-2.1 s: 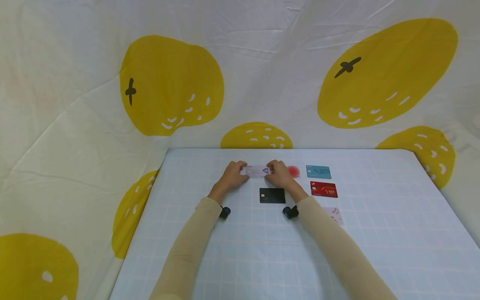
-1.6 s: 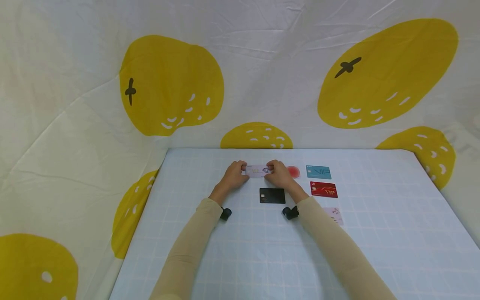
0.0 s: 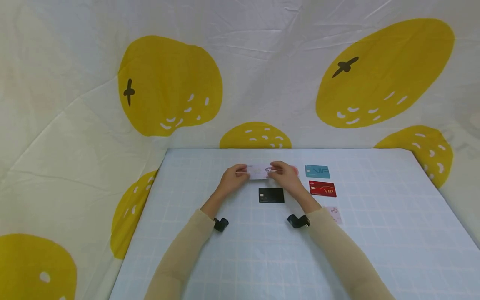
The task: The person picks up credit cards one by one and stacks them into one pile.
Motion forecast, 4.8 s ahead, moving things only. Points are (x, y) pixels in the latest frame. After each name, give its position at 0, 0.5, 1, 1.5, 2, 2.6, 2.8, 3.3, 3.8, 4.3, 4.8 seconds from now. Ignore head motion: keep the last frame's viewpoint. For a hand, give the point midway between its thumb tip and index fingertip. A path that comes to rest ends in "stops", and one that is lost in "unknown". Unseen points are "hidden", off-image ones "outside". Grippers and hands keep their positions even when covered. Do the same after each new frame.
pale lavender card: (259, 172) (263, 179) (267, 186) (270, 190) (270, 192) stops
left hand: (247, 171) (250, 179) (255, 186) (258, 190) (257, 192) stops
right hand: (269, 169) (274, 176) (279, 183) (282, 188) (282, 190) stops

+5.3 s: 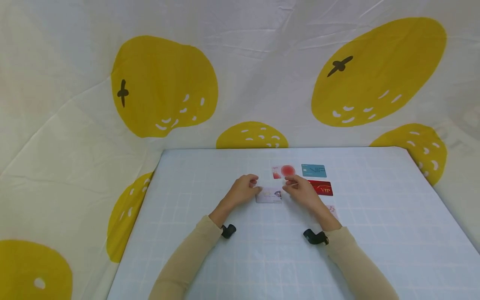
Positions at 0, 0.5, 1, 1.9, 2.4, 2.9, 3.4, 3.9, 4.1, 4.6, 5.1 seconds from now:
white card with red circle: (283, 172) (283, 172) (283, 172) (283, 172) (284, 171) (284, 171) (284, 171) (283, 169) (282, 169) (276, 171) (271, 178)
left hand: (259, 184) (268, 174) (273, 171) (274, 172) (274, 172) (274, 172) (274, 171) (274, 168) (271, 168) (266, 171) (260, 178)
right hand: (285, 183) (293, 171) (295, 168) (294, 169) (294, 169) (294, 168) (294, 169) (294, 168) (292, 168) (287, 170) (284, 177)

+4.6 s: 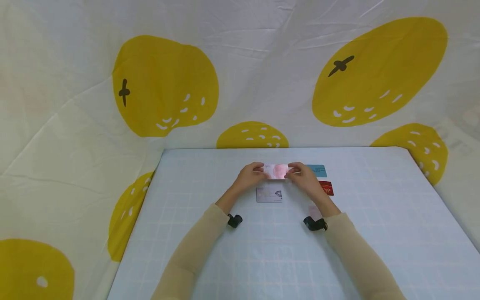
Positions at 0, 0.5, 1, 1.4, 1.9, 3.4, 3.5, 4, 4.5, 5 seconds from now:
white card with red circle: (276, 171) (271, 178) (269, 186) (268, 190) stops
left hand: (266, 170) (261, 177) (258, 186) (257, 190) stops
right hand: (288, 170) (285, 177) (282, 185) (281, 189) (281, 191) stops

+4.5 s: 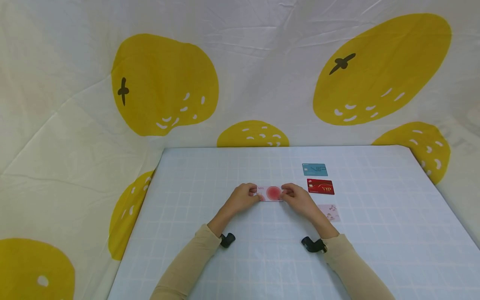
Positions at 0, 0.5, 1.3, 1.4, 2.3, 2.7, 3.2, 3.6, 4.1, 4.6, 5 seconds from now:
left hand: (259, 194) (258, 192) (280, 174) (284, 173) (303, 168) (303, 168) (304, 168) (304, 168) (306, 170) (305, 167) (300, 165)
right hand: (281, 193) (282, 192) (298, 177) (301, 175) (326, 166) (326, 168) (326, 169) (326, 168) (327, 168) (326, 166) (322, 164)

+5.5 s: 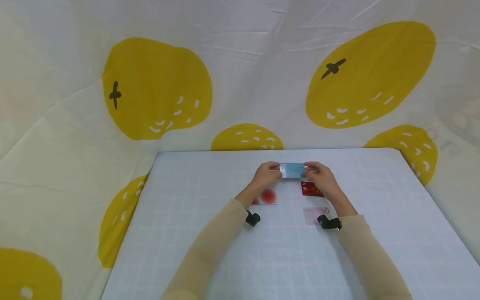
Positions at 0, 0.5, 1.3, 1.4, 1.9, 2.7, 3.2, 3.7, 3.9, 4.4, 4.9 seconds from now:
blue VIP card: (293, 170) (279, 176) (266, 186) (264, 188) (263, 193) stops
left hand: (280, 170) (267, 176) (253, 188) (252, 189) (251, 193) stops
right hand: (306, 168) (293, 173) (279, 184) (278, 185) (276, 189) (275, 193) stops

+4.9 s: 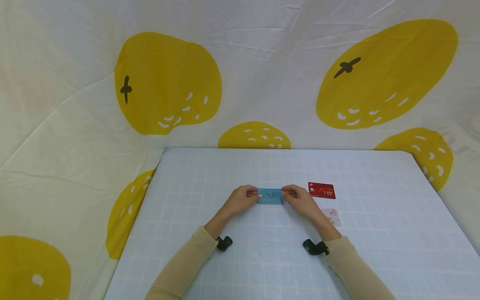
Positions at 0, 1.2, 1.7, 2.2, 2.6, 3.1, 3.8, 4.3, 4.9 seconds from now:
left hand: (258, 195) (280, 181) (303, 182) (314, 186) stops
right hand: (283, 193) (298, 187) (315, 184) (327, 183) (334, 184) (334, 190) stops

